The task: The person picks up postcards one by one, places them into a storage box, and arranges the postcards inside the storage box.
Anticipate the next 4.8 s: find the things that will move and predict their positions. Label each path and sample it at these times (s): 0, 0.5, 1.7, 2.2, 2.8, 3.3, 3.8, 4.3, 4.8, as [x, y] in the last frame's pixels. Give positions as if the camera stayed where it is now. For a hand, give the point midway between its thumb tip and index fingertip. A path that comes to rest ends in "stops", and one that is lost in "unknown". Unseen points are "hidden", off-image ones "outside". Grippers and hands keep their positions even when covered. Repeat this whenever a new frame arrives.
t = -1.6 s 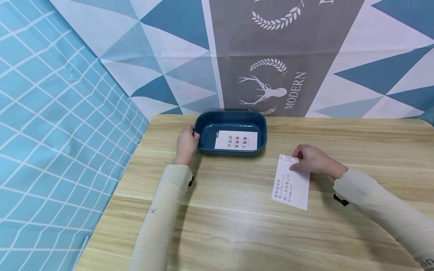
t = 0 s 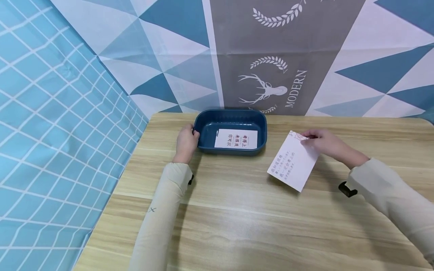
white postcard with small red writing: [294, 160] [288, 144] [265, 125] [256, 126] [244, 128] [241, 130] [236, 131] stops
right hand: [300, 139] [299, 128] [278, 119] [269, 121] [258, 125] [254, 125] [248, 126] stops

